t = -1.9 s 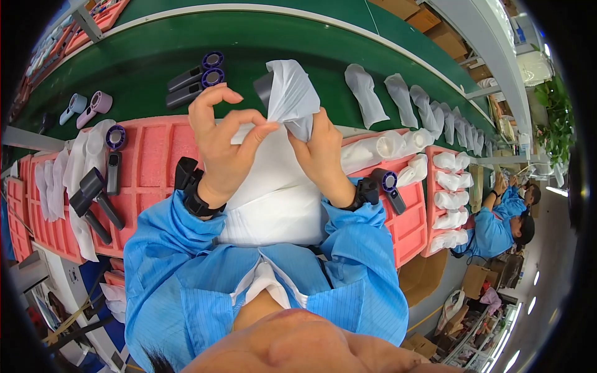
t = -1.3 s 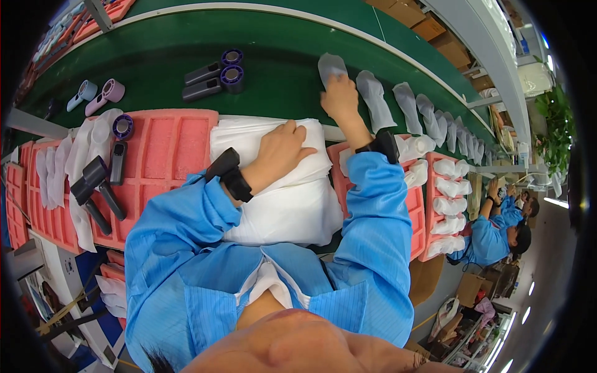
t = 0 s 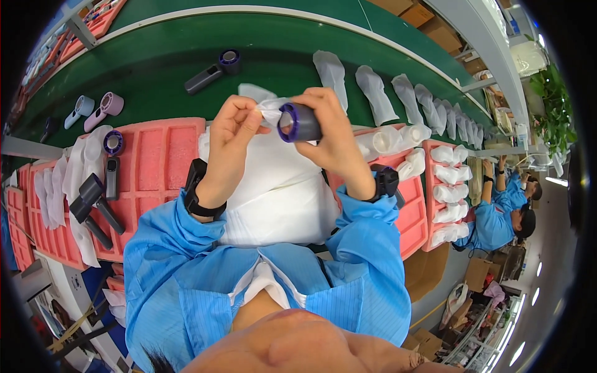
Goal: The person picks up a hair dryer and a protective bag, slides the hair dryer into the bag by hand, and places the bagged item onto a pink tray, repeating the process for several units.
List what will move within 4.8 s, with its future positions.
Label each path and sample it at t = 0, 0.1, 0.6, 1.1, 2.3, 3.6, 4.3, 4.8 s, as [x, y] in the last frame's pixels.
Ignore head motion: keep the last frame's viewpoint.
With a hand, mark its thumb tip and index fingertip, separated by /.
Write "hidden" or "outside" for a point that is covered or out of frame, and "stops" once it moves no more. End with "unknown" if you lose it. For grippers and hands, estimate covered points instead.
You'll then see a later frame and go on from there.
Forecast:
dark gray hair dryer: [297, 121] [286, 118] [300, 102] [262, 122] [309, 70] [347, 81] stops
translucent white bag: [263, 103] [260, 90] [292, 99] [263, 113] [307, 66] [347, 81] stops
dark gray hair dryer: [214, 72] [214, 72] [214, 72] [214, 72] [214, 72] [294, 123] [298, 108] [270, 108]
translucent white bag: hidden hidden hidden hidden hidden [258, 106] [285, 103] [275, 98]
left hand: [261, 110]/[262, 108] [250, 103]/[252, 99] [295, 158]/[303, 138] [269, 152]/[265, 104] [297, 147]/[287, 136] [251, 103]/[254, 100] [285, 148]/[288, 116] [266, 126]/[250, 91]
right hand: [300, 141]/[297, 100] [289, 138]/[281, 96] [287, 124]/[307, 76] [266, 154]/[264, 116] [304, 84]/[319, 65] [290, 137]/[286, 97] [284, 124]/[301, 85] [271, 140]/[277, 104]

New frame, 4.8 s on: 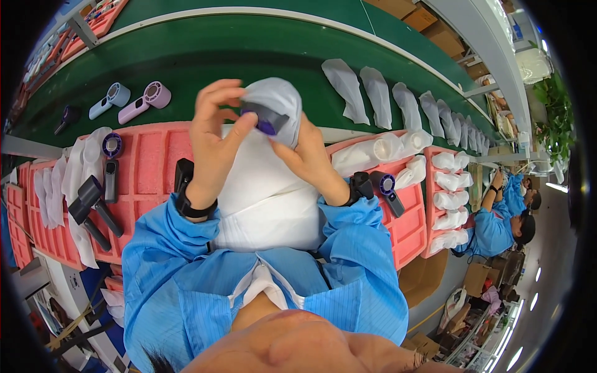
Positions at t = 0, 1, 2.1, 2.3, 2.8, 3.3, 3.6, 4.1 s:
dark gray hair dryer: [271, 116] [324, 76] [350, 86] stops
translucent white bag: [276, 105] [323, 74] [350, 86] stops
dark gray hair dryer: [98, 204] [98, 204] [159, 117] [318, 97] [312, 132] [284, 119] [286, 110] [259, 102]
translucent white bag: hidden hidden hidden hidden [276, 124] [257, 105] [275, 103] [262, 94]
left hand: [266, 132]/[250, 96] [307, 148]/[301, 136] [297, 149]/[298, 144] [291, 147]/[288, 141] [267, 126]/[267, 121] [273, 152]/[281, 142] [280, 147]/[282, 113] [255, 129]/[236, 95]
right hand: [271, 145]/[278, 109] [318, 91]/[331, 80] [205, 110]/[195, 75] [344, 113]/[350, 75] [309, 151]/[309, 106] [274, 137]/[268, 93] [270, 126]/[293, 92] [265, 140]/[273, 107]

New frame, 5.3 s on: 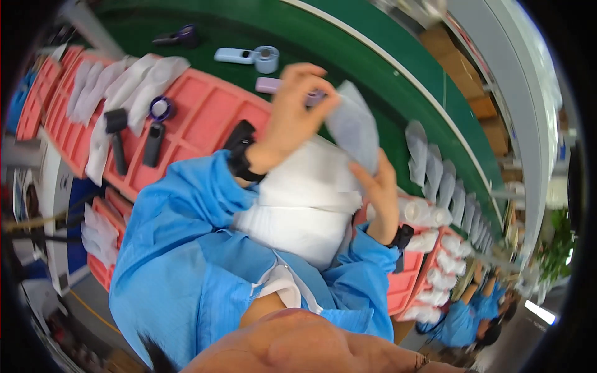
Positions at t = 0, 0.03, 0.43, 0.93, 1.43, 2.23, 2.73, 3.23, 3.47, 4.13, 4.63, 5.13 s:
dark gray hair dryer: [355, 128] [359, 122] [428, 154] stops
translucent white bag: [354, 126] [359, 120] [428, 154] stops
dark gray hair dryer: [157, 129] [157, 129] [157, 129] [162, 137] [403, 149] [363, 165] [378, 160] [361, 138] [365, 140] [393, 126] [424, 149] [424, 149]
translucent white bag: hidden hidden hidden hidden hidden [378, 145] [382, 149] [372, 137] [382, 146] [393, 125] [424, 149] [424, 149]
pink hair dryer: [285, 90] [285, 90] [285, 90] [285, 90] [285, 90] [285, 90] [285, 90] [285, 90] [285, 90] [285, 90] [401, 146] [389, 180]
left hand: [338, 113]/[331, 101] [340, 114]/[334, 102] [354, 179]/[355, 168] [361, 188]/[363, 175] [340, 169]/[340, 164] [338, 137]/[341, 133] [345, 174]/[361, 149] [333, 135]/[333, 112] [341, 151]/[341, 142] [343, 178]/[339, 161] [338, 169]/[333, 161] [342, 145]/[339, 147]
right hand: [354, 157]/[364, 145] [358, 156]/[366, 144] [353, 101]/[365, 80] [179, 131]/[167, 108] [398, 165]/[426, 140] [342, 172]/[357, 139] [343, 152]/[382, 134] [335, 157]/[356, 134] [333, 157]/[349, 137] [363, 127]/[381, 114] [389, 153]/[406, 132] [367, 189]/[384, 159]

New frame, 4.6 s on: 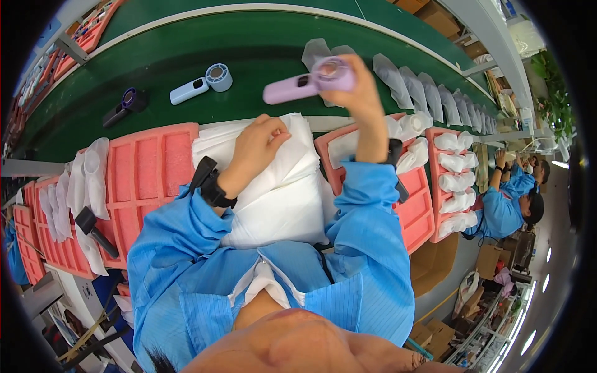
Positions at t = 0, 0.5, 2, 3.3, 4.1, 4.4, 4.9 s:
pink hair dryer: [310, 83] [313, 128] [253, 102] [154, 172] stops
translucent white bag: hidden [274, 121] [262, 101] [157, 170] stops
light blue hair dryer: [202, 84] [202, 84] [202, 84] [250, 79] [328, 112] [280, 118] [287, 107]
translucent white bag: hidden hidden hidden hidden [273, 123] [247, 105] [268, 95]
left hand: [288, 138]/[279, 134] [263, 118]/[262, 122] [260, 119]/[249, 100] [302, 149]/[295, 136] [270, 128]/[266, 127] [241, 108]/[242, 103] [268, 151]/[283, 127]
right hand: [325, 94]/[331, 63] [315, 145]/[311, 105] [275, 124]/[282, 102] [265, 90]/[262, 64] [347, 133]/[357, 92] [280, 139]/[276, 95] [276, 125]/[285, 85]

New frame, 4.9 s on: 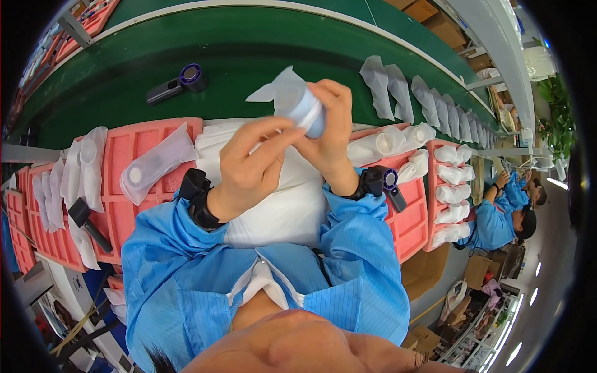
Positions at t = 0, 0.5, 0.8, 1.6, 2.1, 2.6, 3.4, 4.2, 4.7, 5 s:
light blue hair dryer: [304, 110] [254, 108] [251, 105] [201, 60] [122, 154] stops
translucent white bag: [285, 96] [258, 102] [256, 98] [200, 60] [124, 153] stops
dark gray hair dryer: [177, 84] [177, 84] [177, 84] [177, 84] [177, 84] [239, 68] [304, 124] [277, 131] [275, 92] [285, 87]
translucent white bag: hidden hidden hidden hidden hidden hidden [271, 101] [272, 113] [277, 87] [284, 84]
left hand: [278, 152]/[298, 130] [264, 130]/[251, 89] [262, 118]/[238, 90] [295, 140]/[293, 131] [305, 141]/[299, 128] [296, 146]/[292, 137] [266, 110]/[266, 108] [286, 141]/[276, 91] [259, 115]/[237, 93] [260, 109]/[247, 101]
right hand: [286, 126]/[303, 87] [265, 146]/[270, 115] [276, 125]/[285, 101] [239, 95]/[243, 69] [168, 117]/[149, 94] [247, 83]/[248, 51] [300, 144]/[294, 95] [271, 164]/[298, 105] [293, 120]/[305, 97] [286, 118]/[300, 99]

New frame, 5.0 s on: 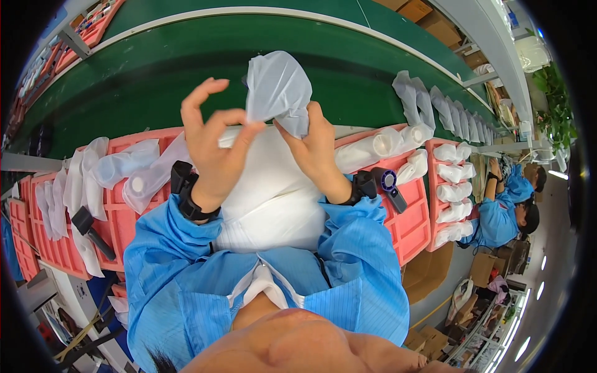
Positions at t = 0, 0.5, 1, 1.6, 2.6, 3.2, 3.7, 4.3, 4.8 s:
dark gray hair dryer: [279, 93] [321, 74] [335, 78] [335, 78] [335, 78] [335, 78] [335, 78] [335, 78] hidden
translucent white bag: [278, 90] [321, 73] [335, 78] [335, 78] [335, 78] [335, 78] [335, 78] [335, 78] hidden
dark gray hair dryer: [91, 231] [91, 231] [86, 230] [178, 140] [359, 116] [258, 134] [275, 120] [257, 120] [246, 101]
translucent white bag: hidden hidden hidden hidden [273, 157] [233, 119] [266, 111] [261, 110] [247, 104]
left hand: [253, 117]/[240, 110] [285, 147]/[280, 139] [95, 221]/[76, 225] [154, 171]/[152, 140] [281, 152]/[273, 145] [217, 117]/[221, 113] [250, 153]/[253, 135] [235, 142]/[208, 110] [242, 135]/[229, 127]
right hand: [282, 124]/[294, 105] [319, 103]/[333, 90] [326, 87]/[331, 72] [268, 158]/[283, 89] [363, 129]/[382, 99] [255, 154]/[256, 111] [253, 137]/[280, 92] [262, 148]/[266, 119] [252, 129]/[269, 115]

